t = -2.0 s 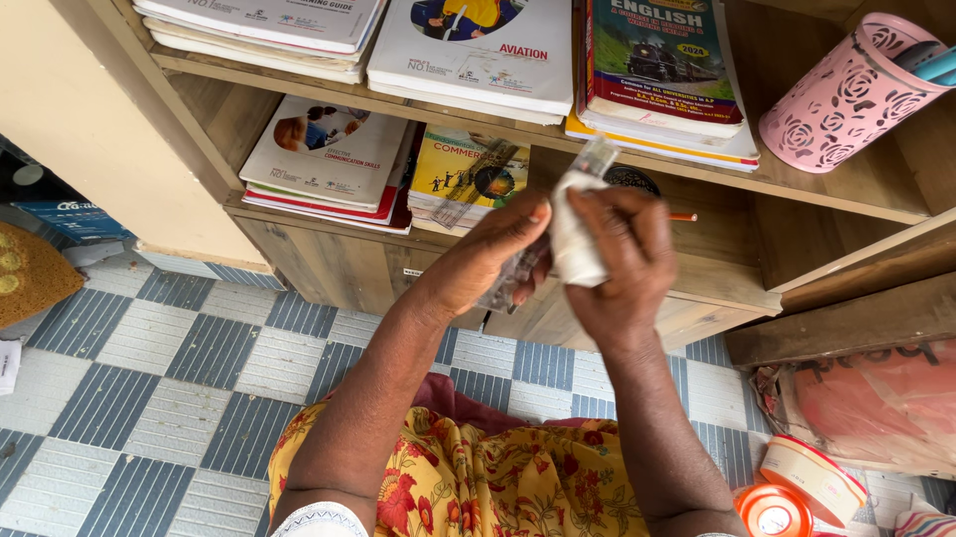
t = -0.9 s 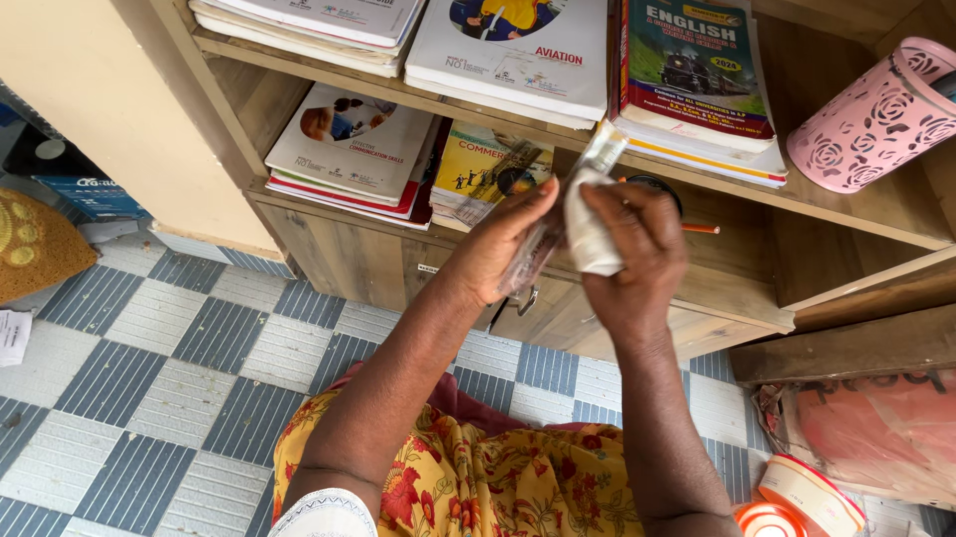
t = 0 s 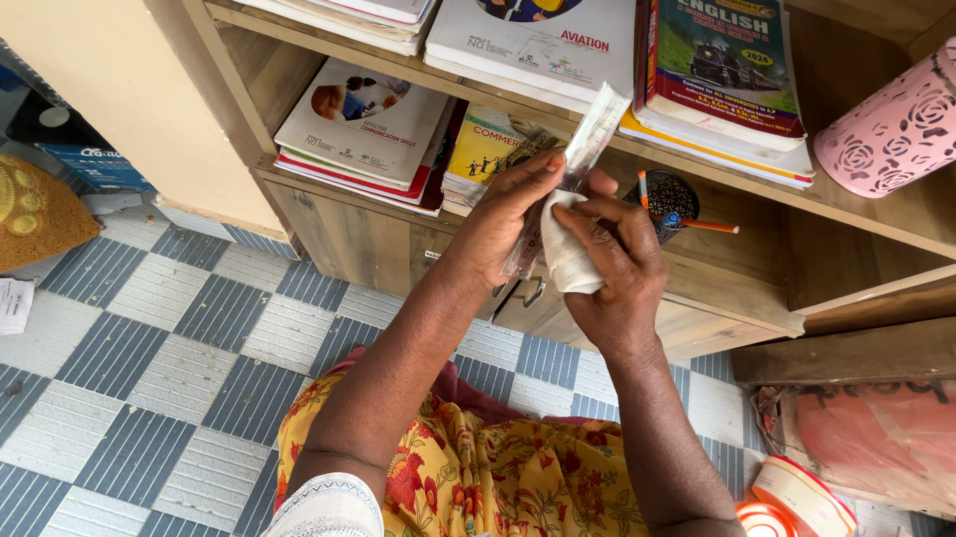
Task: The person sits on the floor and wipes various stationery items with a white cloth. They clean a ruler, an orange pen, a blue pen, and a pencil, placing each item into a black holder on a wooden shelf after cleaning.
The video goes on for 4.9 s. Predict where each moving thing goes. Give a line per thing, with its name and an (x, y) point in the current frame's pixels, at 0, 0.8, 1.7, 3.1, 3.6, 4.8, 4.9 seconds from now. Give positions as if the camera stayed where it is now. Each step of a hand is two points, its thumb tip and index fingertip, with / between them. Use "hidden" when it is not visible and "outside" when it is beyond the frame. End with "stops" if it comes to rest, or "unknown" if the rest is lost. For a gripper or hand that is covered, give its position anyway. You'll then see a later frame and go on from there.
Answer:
clear plastic ruler in sleeve: (568, 179) (564, 172) (603, 234) (577, 232) (564, 190) (580, 196) (571, 198)
white cloth: (566, 248) (548, 263) (648, 230) (616, 232) (549, 263) (575, 260) (557, 266)
left hand: (547, 164)/(592, 160) (543, 156)/(587, 146) (602, 211)/(641, 198) (579, 197)/(611, 177) (541, 167)/(575, 148) (564, 177)/(595, 162) (556, 172)/(586, 153)
right hand: (542, 248)/(553, 212) (531, 267)/(541, 224) (612, 230)/(655, 191) (592, 230)/(615, 193) (530, 268)/(545, 220) (548, 260)/(567, 219) (534, 275)/(548, 229)

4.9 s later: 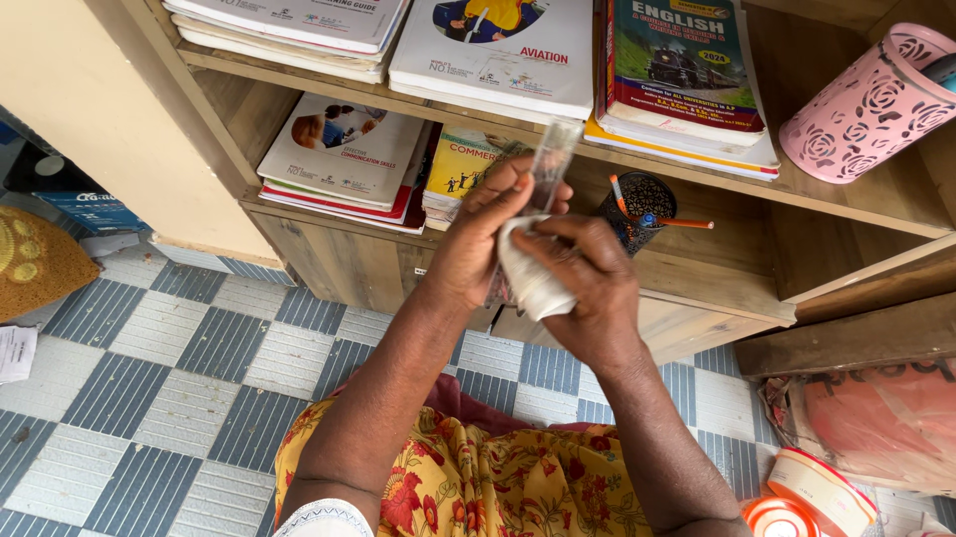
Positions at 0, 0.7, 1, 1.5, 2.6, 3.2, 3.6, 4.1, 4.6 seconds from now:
clear plastic ruler in sleeve: (538, 206) (531, 203) (476, 170) (514, 187) (573, 234) (560, 233) (542, 224) (479, 190) (567, 236)
white cloth: (530, 273) (540, 265) (494, 304) (520, 282) (637, 229) (616, 228) (584, 240) (512, 276) (620, 229)
left hand: (520, 183)/(549, 162) (516, 181)/(541, 160) (455, 143)/(484, 120) (498, 164)/(524, 141) (571, 217)/(593, 200) (559, 205)/(570, 193) (540, 196)/(552, 193) (467, 159)/(476, 147) (564, 211)/(576, 206)
right hand: (510, 284)/(517, 238) (520, 273)/(524, 228) (490, 321)/(475, 278) (504, 297)/(502, 249) (637, 203)/(653, 186) (609, 213)/(629, 185) (578, 223)/(583, 198) (508, 290)/(496, 241) (603, 217)/(613, 191)

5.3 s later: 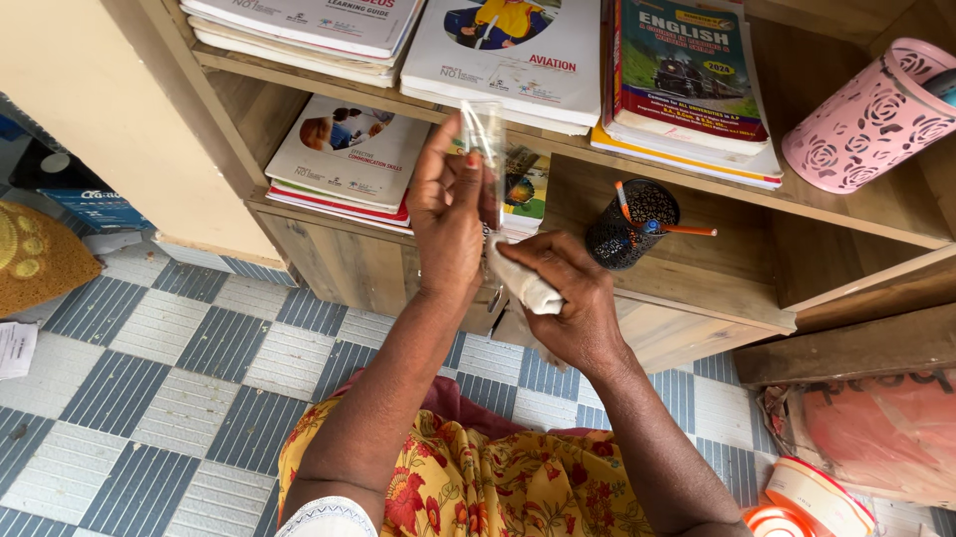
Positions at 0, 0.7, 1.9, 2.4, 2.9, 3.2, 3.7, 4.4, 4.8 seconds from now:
clear plastic ruler in sleeve: (488, 197) (462, 206) (538, 248) (520, 229) (470, 205) (473, 181) (554, 199) (578, 220) (601, 210)
white cloth: (523, 280) (517, 306) (591, 257) (559, 272) (541, 302) (589, 272) (600, 260) (664, 237) (574, 268)
left hand: (476, 161)/(465, 124) (457, 157)/(460, 116) (548, 198)/(571, 160) (515, 182)/(531, 144) (437, 157)/(435, 113) (441, 152)/(424, 127) (517, 199)/(499, 200) (547, 216)/(519, 216) (545, 214)/(524, 218)
right hand: (518, 295)/(504, 249) (518, 315)/(493, 285) (572, 235)/(576, 221) (534, 276)/(538, 246) (510, 305)/(532, 295) (572, 247)/(571, 236) (597, 236)/(607, 217) (656, 212)/(675, 192) (554, 249)/(573, 223)

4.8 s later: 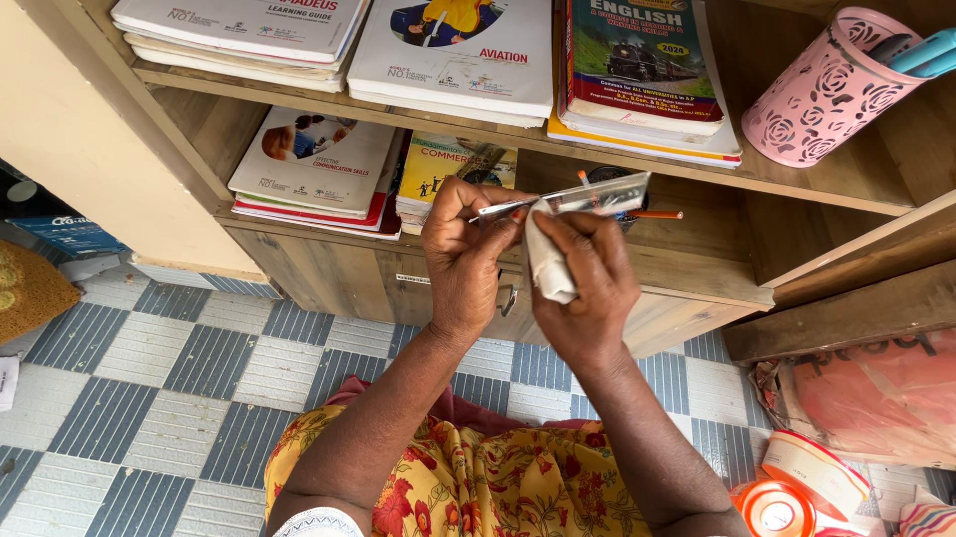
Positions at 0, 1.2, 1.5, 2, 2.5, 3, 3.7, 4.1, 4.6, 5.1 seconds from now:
clear plastic ruler in sleeve: (568, 201) (555, 198) (559, 196) (529, 199) (552, 232) (509, 193) (571, 200) (691, 213) (704, 220) (681, 207)
white cloth: (547, 261) (577, 240) (672, 209) (621, 251) (585, 278) (595, 274) (672, 279) (777, 281) (798, 274) (746, 253)
left hand: (512, 209)/(492, 215) (522, 209)/(501, 213) (500, 194)/(477, 194) (472, 171)/(453, 147) (511, 191)/(497, 158) (457, 165)/(433, 135) (517, 191)/(496, 173) (606, 242)/(604, 229) (590, 234)/(581, 187) (594, 242)/(593, 172)
right hand: (527, 243)/(541, 216) (565, 220)/(581, 197) (683, 172)/(697, 158) (629, 213)/(616, 186) (585, 227)/(572, 203) (587, 224)/(579, 200) (645, 220)/(641, 210) (778, 213)/(806, 196) (758, 219)/(776, 209) (711, 215)/(727, 193)

